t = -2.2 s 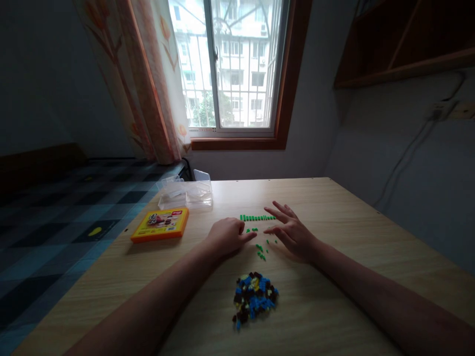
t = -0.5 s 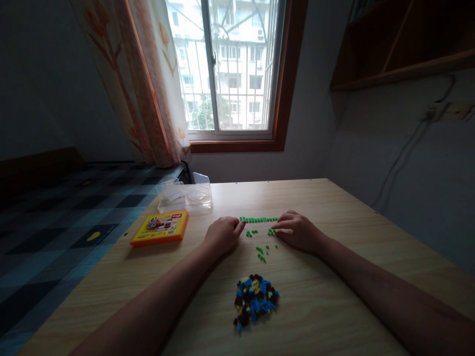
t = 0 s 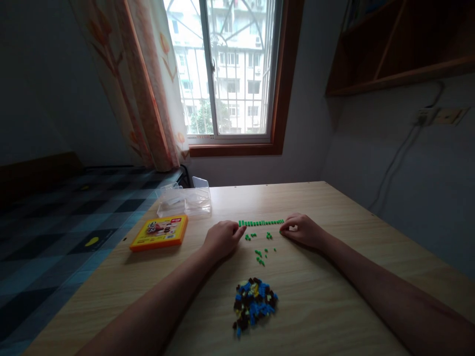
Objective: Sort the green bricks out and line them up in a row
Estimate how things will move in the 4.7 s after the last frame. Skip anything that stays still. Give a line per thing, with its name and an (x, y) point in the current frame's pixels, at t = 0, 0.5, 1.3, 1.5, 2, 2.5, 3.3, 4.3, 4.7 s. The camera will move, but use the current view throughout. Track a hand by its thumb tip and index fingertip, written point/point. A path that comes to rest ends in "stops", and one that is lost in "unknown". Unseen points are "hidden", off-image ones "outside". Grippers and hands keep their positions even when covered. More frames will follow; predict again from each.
small green brick: (281, 232) (288, 219) stops
right hand: (282, 232)/(281, 234) (289, 220)/(288, 221) (287, 221)/(286, 220) (287, 221)/(286, 220) (287, 221)/(286, 221) (288, 216)/(287, 216) (283, 228)/(279, 232) (291, 219)/(288, 222) (290, 219)/(287, 222)

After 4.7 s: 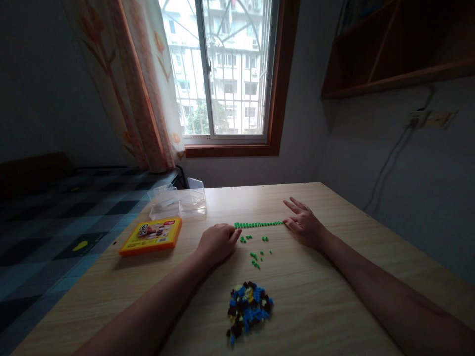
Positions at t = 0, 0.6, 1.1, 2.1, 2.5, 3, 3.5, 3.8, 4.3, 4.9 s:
small green brick: (266, 239) (266, 239) (266, 238) (278, 233) (288, 221) stops
right hand: (286, 221)/(283, 224) (277, 231)/(271, 235) (269, 239)/(266, 242) (281, 233)/(280, 236) (289, 222)/(288, 223) (288, 221)/(287, 223) (288, 220)/(286, 220) (269, 235)/(266, 236) (269, 238)/(267, 241) (276, 238)/(270, 240)

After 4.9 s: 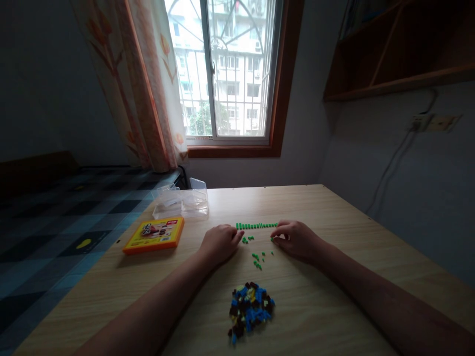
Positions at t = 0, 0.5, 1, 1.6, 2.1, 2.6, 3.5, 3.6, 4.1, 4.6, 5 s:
small green brick: (272, 238) (270, 238) (273, 238) (294, 218) (292, 223) stops
small green brick: (253, 238) (253, 238) (253, 238) (253, 238) (253, 238) (253, 238) (253, 238) (260, 240) (274, 237) stops
right hand: (278, 239)/(272, 240) (273, 238)/(271, 238) (278, 239)/(273, 240) (295, 219)/(294, 221) (293, 222)/(290, 224) (293, 223)/(291, 225) (260, 241)/(254, 243) (265, 239)/(262, 247) (284, 239)/(275, 241) (282, 239)/(279, 241) (279, 239)/(277, 241)

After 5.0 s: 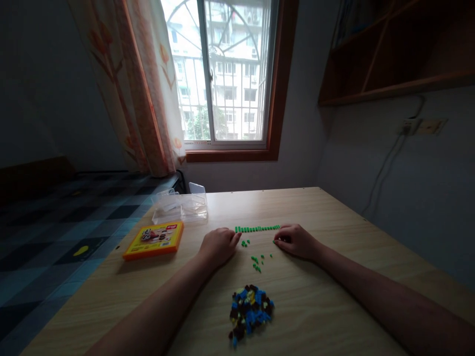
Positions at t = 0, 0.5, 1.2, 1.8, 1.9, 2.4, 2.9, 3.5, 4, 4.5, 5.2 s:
small green brick: (275, 240) (293, 219) (291, 225) stops
small green brick: (249, 242) (249, 242) (249, 242) (249, 242) (249, 242) (249, 242) (249, 242) (257, 242) (277, 241) (290, 231) (295, 223)
left hand: (240, 233)/(234, 245) (240, 233)/(232, 246) (240, 233)/(232, 246) (240, 233)/(233, 246) (241, 233)/(233, 246) (239, 233)/(233, 244) (239, 245)/(251, 243) (241, 237)/(250, 230) (240, 236)/(247, 229) stops
right hand: (278, 241)/(276, 244) (295, 219)/(294, 222) (293, 225)/(291, 226) (293, 224)/(291, 225) (293, 225)/(291, 225) (294, 222)/(291, 224) (283, 228)/(280, 230) (269, 247)/(257, 241) (280, 241)/(278, 243) (291, 231)/(291, 233) (296, 224)/(295, 224)

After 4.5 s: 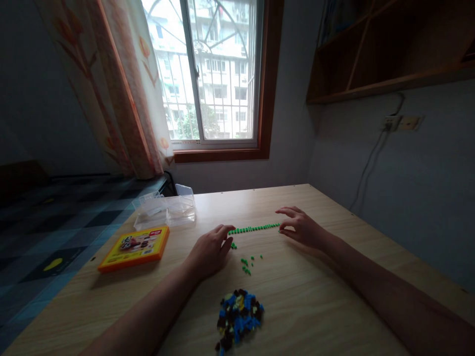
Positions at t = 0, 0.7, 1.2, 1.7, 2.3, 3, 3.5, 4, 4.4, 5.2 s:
small green brick: (235, 248) (235, 248) (235, 248) (235, 248) (237, 245) (254, 243) (266, 242) (287, 224) stops
left hand: (231, 238)/(236, 231) (231, 238)/(235, 234) (232, 239)/(235, 235) (231, 238)/(235, 235) (225, 245)/(236, 246) (227, 247)/(242, 246) (228, 243)/(239, 241) stops
right hand: (281, 231)/(282, 232) (287, 223)/(286, 223) (286, 223)/(285, 225) (286, 222)/(285, 224) (282, 219)/(281, 222) unknown

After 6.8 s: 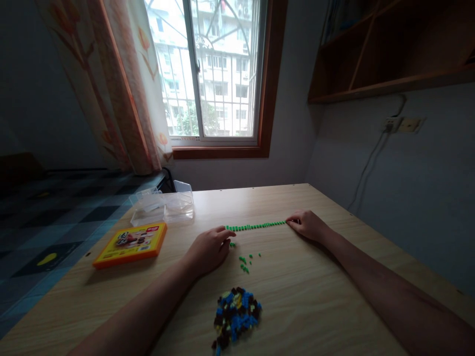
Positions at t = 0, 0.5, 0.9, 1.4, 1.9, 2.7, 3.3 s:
small green brick: (235, 245) (235, 245) (235, 245) (235, 245) (235, 245) (292, 227) (290, 220)
right hand: (289, 222)/(286, 224) (289, 221)/(285, 224) (289, 221)/(285, 222) (272, 232)/(266, 231) (245, 255)/(234, 245) (294, 227)/(292, 229) (291, 222)/(290, 223)

